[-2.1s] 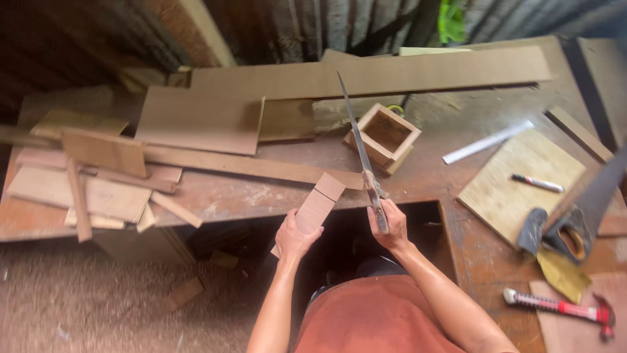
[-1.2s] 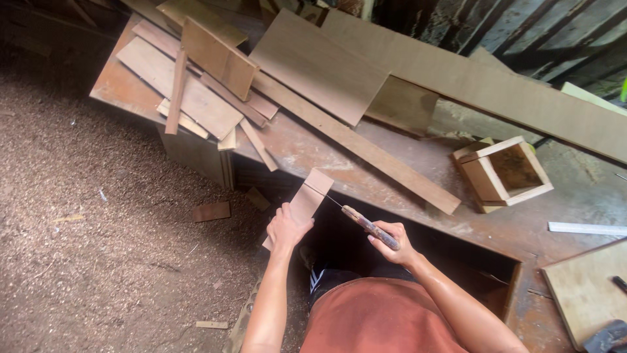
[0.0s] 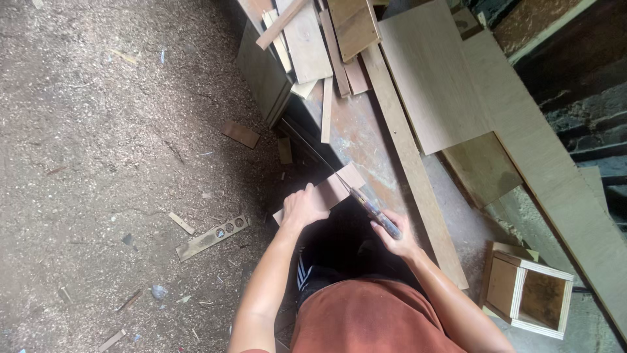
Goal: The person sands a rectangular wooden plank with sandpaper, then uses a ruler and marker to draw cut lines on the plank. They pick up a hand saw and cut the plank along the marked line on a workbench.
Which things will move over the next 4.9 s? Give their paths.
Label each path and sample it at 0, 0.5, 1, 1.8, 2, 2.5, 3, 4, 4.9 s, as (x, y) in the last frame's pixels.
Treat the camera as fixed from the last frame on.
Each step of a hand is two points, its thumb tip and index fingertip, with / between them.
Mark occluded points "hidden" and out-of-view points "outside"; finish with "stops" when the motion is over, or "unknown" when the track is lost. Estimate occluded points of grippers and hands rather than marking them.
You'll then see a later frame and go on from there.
hand saw with worn wooden handle: (341, 179) (342, 174) (337, 171) (345, 178) (345, 178) (335, 166) (354, 184) (350, 179) (356, 184)
left hand: (325, 210)/(308, 184) (328, 211)/(309, 192) (327, 213)/(310, 193) (327, 211)/(311, 192) (327, 212)/(311, 192) (330, 215)/(317, 196) (332, 213)/(315, 194) (330, 208)/(311, 188) (329, 205)/(311, 186)
right hand: (374, 221)/(372, 214) (373, 219)/(371, 213) (365, 213)/(365, 209) (374, 218)/(371, 214) (376, 218)/(373, 214) (357, 203)/(357, 199) (384, 226)/(384, 224) (380, 221)/(378, 216) (387, 226)/(387, 223)

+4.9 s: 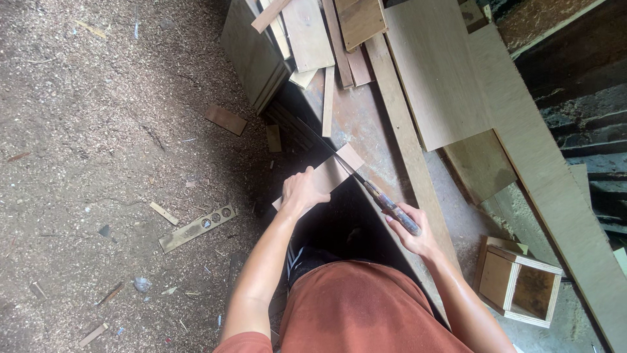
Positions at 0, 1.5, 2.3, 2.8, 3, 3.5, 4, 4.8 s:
hand saw with worn wooden handle: (357, 176) (341, 162) (360, 174) (361, 174) (362, 173) (362, 179) (349, 164) (354, 169)
right hand: (387, 219)/(387, 216) (369, 196)/(367, 191) (392, 215)/(388, 209) (393, 215)/(389, 208) (393, 214)/(389, 207) (393, 217)/(388, 212) (373, 206)/(373, 201) (382, 211)/(384, 208)

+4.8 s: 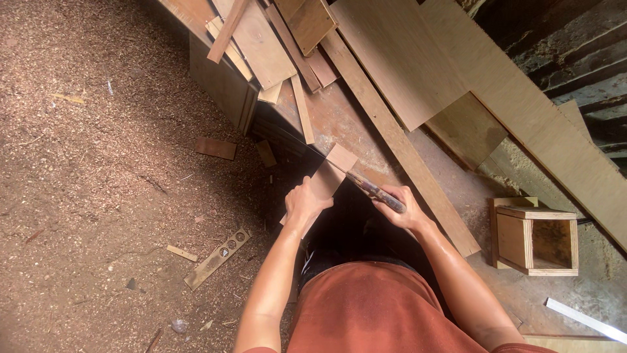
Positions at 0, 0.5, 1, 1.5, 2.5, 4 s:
small rectangular wooden plank with black line: (321, 186) (322, 187) (325, 186) (326, 191) (444, 240) outside
hand saw with worn wooden handle: (339, 169) (325, 159) (344, 170) (339, 168) (555, 243) outside
left hand: (331, 202)/(309, 187) (332, 203)/(312, 188) (334, 202)/(313, 187) (334, 208)/(313, 193) (427, 249)/(442, 220) outside
right hand: (376, 203)/(378, 199) (358, 195)/(358, 189) (381, 207)/(383, 204) (376, 202)/(377, 199) (509, 274)/(523, 270) outside

